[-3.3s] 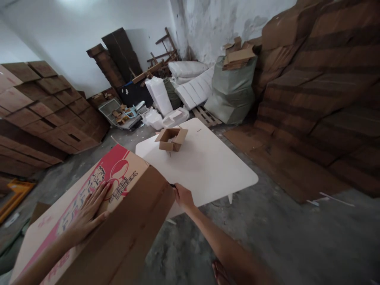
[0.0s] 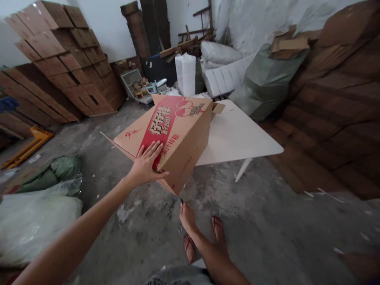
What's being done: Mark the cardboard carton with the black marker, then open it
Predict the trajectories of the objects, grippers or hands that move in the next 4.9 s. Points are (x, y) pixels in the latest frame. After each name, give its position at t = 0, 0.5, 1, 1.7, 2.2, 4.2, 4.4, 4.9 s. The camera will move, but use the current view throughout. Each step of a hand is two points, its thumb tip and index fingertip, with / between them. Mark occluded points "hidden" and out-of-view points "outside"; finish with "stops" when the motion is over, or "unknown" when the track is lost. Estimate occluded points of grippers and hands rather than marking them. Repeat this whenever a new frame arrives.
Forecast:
large cardboard carton with red print: (166, 142) (158, 145) (170, 140) (172, 135) (171, 134) outside outside (67, 252)
black marker: (182, 203) (227, 150) (228, 149) (228, 149) (228, 149) hidden hidden hidden
left hand: (167, 173)/(163, 145) (152, 153)/(146, 136) (176, 144)/(173, 126) (192, 123)/(181, 113) (193, 123)/(180, 114) (60, 225)/(56, 239) (54, 258)/(52, 273) (74, 231)/(73, 235)
right hand: (181, 201)/(179, 206) (228, 156)/(228, 152) (208, 131)/(206, 130) (210, 139)/(209, 138) (210, 135)/(209, 134) (51, 265)/(77, 252) outside/(67, 269) (66, 212)/(82, 201)

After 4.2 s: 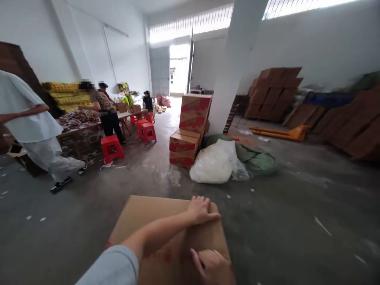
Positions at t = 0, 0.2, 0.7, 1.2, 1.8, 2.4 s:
large cardboard carton with red print: (169, 241) (158, 247) (195, 247) (263, 253) (287, 217) (321, 190)
left hand: (219, 216)/(207, 206) (194, 205)/(186, 200) (211, 236)/(207, 230) (251, 230)/(253, 228) (272, 186)/(263, 180) (295, 181)/(299, 183)
right hand: (190, 245)/(192, 264) (175, 248)/(182, 268) (239, 249)/(253, 272) (255, 250)/(258, 252) (281, 212)/(276, 211) (357, 199)/(365, 202)

